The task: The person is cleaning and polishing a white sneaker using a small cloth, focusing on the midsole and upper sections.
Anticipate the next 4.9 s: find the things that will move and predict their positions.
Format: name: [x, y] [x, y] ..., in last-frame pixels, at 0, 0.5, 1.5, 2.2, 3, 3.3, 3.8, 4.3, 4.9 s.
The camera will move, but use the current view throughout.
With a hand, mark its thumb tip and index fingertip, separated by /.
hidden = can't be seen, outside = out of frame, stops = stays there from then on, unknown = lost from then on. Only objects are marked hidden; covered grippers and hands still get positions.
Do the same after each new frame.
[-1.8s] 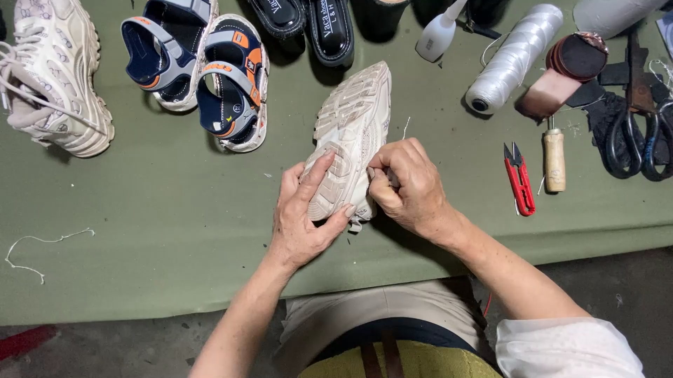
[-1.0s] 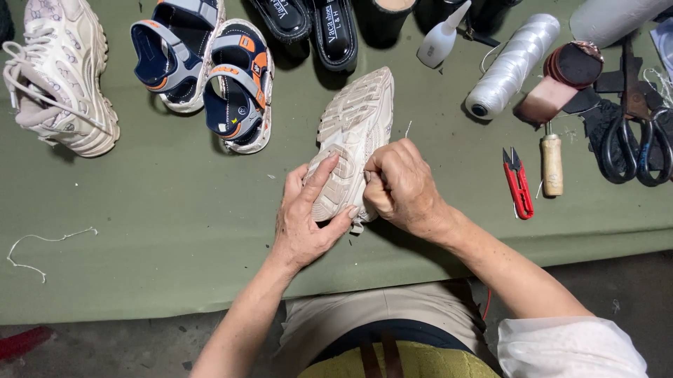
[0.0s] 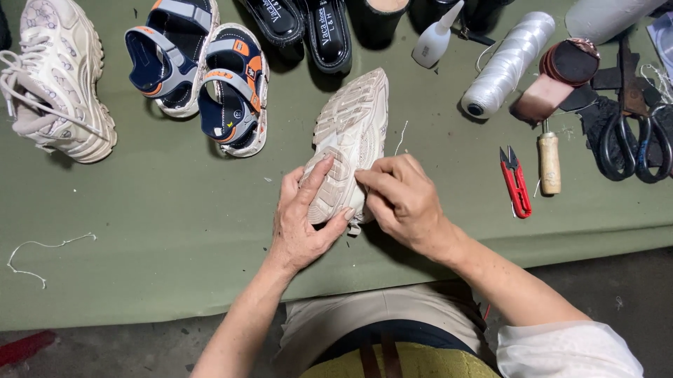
white sneaker with purple pattern: [349, 147] [348, 149] [352, 148] [350, 147] [350, 148] [350, 146] [351, 148] [347, 145] [362, 173]
small purple cloth: [379, 150] [395, 115] [391, 111] [386, 124] [382, 108] [362, 156] [362, 168] [363, 122] [396, 43]
left hand: [351, 214]/[327, 158] [353, 214]/[328, 157] [352, 213]/[328, 158] [353, 212]/[329, 157] [353, 214]/[330, 159] [351, 213]/[329, 159] [353, 214]/[331, 160] [351, 207]/[326, 154] [328, 258]/[309, 188]
right hand: [372, 185]/[358, 180] [374, 103]/[388, 103] [376, 110]/[374, 100] [367, 130]/[370, 117] [381, 117]/[379, 84] [369, 161]/[356, 155] [358, 175]/[355, 168] [368, 137]/[361, 108] [403, 47]/[388, 37]

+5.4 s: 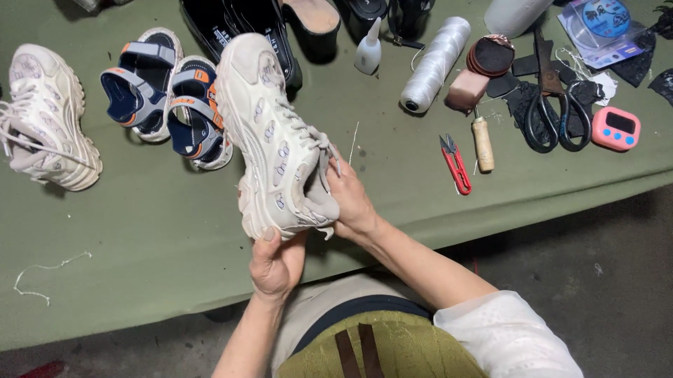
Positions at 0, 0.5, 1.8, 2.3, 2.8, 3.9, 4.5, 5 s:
white sneaker with purple pattern: [276, 142] [256, 154] [279, 156] [289, 153] [299, 148] [303, 141] [293, 145] [298, 142]
small purple cloth: hidden hidden hidden hidden [308, 105] [290, 175] [308, 63] [282, 215]
short piece of white thread: [353, 143] [353, 143] [345, 159] hidden hidden [440, 204] stops
left hand: [273, 228]/[269, 180] [219, 230]/[233, 191] [240, 220]/[262, 190] [247, 204]/[281, 183] [265, 192]/[308, 170] [282, 202]/[280, 181] [271, 192]/[294, 175] [269, 198]/[309, 186]
right hand: [322, 154]/[307, 146] [368, 145]/[358, 143] [351, 154]/[358, 155] [468, 208]/[480, 210] [311, 88]/[317, 87] [298, 202]/[286, 194] [319, 68]/[309, 55] [291, 229]/[276, 220]

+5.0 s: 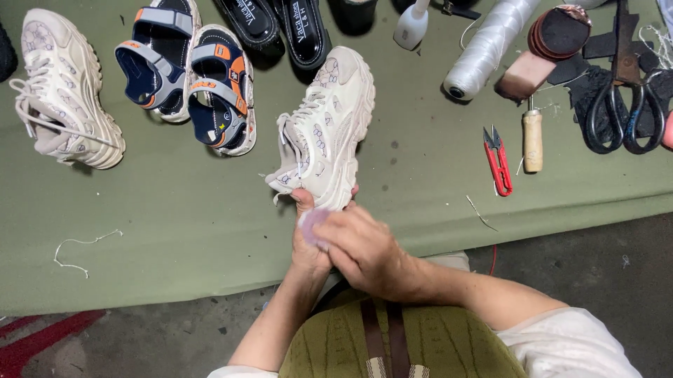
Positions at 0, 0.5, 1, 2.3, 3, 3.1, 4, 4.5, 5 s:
white sneaker with purple pattern: [328, 131] [329, 131] [333, 134] [365, 147] [386, 162] [389, 165] [392, 165] [398, 166] [400, 167]
small purple cloth: [313, 226] [338, 183] [357, 164] [351, 184] [403, 46] [405, 50] [398, 160] [367, 246] [373, 231]
left hand: [296, 192]/[337, 178] [303, 187]/[317, 162] [311, 189]/[317, 167] [372, 230]/[346, 188] [371, 230]/[367, 197] [372, 231]/[368, 197] [367, 227]/[349, 192] [356, 232]/[353, 196] [360, 232]/[358, 200]
right hand: [322, 241]/[307, 232] [351, 195]/[345, 181] [359, 172]/[356, 156] [354, 196]/[353, 176] [402, 46]/[405, 36] [403, 47]/[409, 42] [404, 166]/[397, 149] [371, 254]/[365, 242] [373, 234]/[373, 220]

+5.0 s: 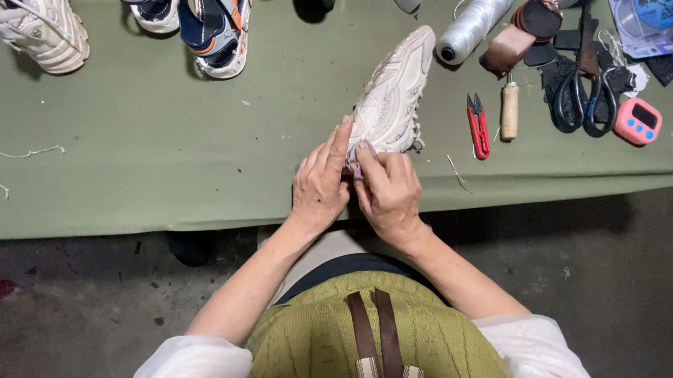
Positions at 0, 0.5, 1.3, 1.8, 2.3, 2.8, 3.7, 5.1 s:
white sneaker with purple pattern: [391, 100] [392, 111] [374, 62] [365, 82] [356, 99] [356, 159] [355, 158] [328, 49]
small purple cloth: [357, 162] [373, 182] [405, 149] [379, 149] [369, 165] [442, 67] [394, 49] [365, 153]
left hand: [340, 176]/[347, 123] [362, 142]/[349, 106] [334, 94]/[365, 83] [327, 119]/[370, 116] [325, 139]/[359, 144] [304, 176]/[342, 165] [318, 193]/[317, 144] [305, 100]/[287, 66]
right hand: [357, 166]/[359, 149] [376, 185]/[370, 172] [407, 148]/[405, 138] [391, 148]/[386, 133] [359, 157]/[361, 144] [429, 54]/[437, 29] [369, 47]/[370, 36] [358, 166]/[360, 150]

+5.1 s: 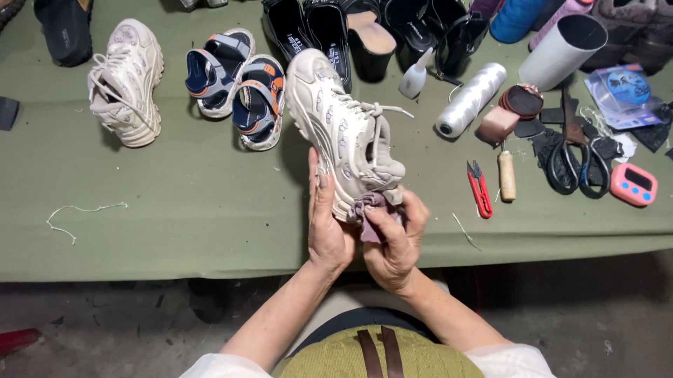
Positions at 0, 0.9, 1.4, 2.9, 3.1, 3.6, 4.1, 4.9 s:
white sneaker with purple pattern: [344, 134] [364, 164] [360, 156] [355, 158] [353, 159] [354, 170] [350, 168] [343, 154]
small purple cloth: [374, 214] [389, 136] [363, 214] [368, 177] [361, 242] [383, 136] [398, 96] [402, 178]
left hand: [324, 172]/[312, 146] [354, 214]/[341, 184] [346, 211]/[335, 183] [323, 201]/[322, 176] [316, 199]/[316, 175] [316, 203]/[345, 191] [325, 194]/[355, 188] [333, 186]/[366, 189]
right hand: [369, 225]/[370, 212] [387, 131]/[384, 119] [372, 213]/[354, 203] [375, 173]/[359, 161] [350, 239]/[337, 231] [388, 144]/[380, 120] [403, 99]/[394, 74] [419, 163]/[415, 142]

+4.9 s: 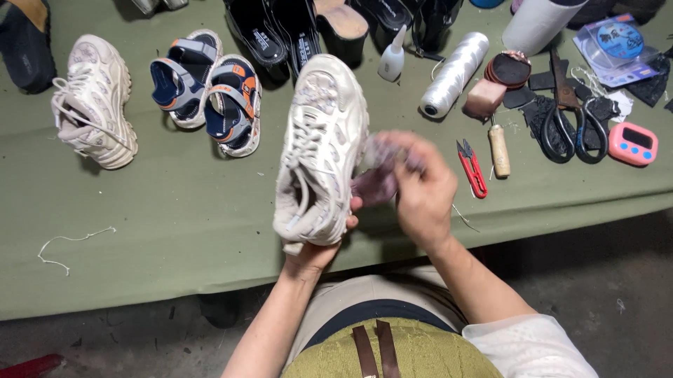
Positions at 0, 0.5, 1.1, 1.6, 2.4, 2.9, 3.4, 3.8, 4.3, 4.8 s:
white sneaker with purple pattern: [321, 152] [337, 143] [353, 145] [346, 139] [343, 131] [344, 133] [341, 132] [337, 132] [341, 130] [335, 140]
small purple cloth: [381, 173] [378, 133] [388, 140] [388, 134] [381, 131] [383, 133] [385, 125] [382, 101] [338, 134] hidden
left hand: [315, 187]/[349, 184] [341, 174]/[304, 127] [358, 164]/[339, 104] [336, 150]/[319, 89] [327, 139]/[310, 91] [328, 138]/[317, 101] [331, 143]/[328, 100] [320, 142]/[314, 102] [314, 135]/[318, 97] [311, 137]/[320, 102]
right hand: [396, 155]/[389, 134] [353, 131]/[364, 108] [359, 127]/[359, 108] [368, 113]/[364, 108] [356, 114]/[362, 101] [357, 113]/[364, 98] [383, 104]/[383, 99] [378, 104]/[380, 78] [345, 146]/[332, 130] [326, 110]/[312, 102]

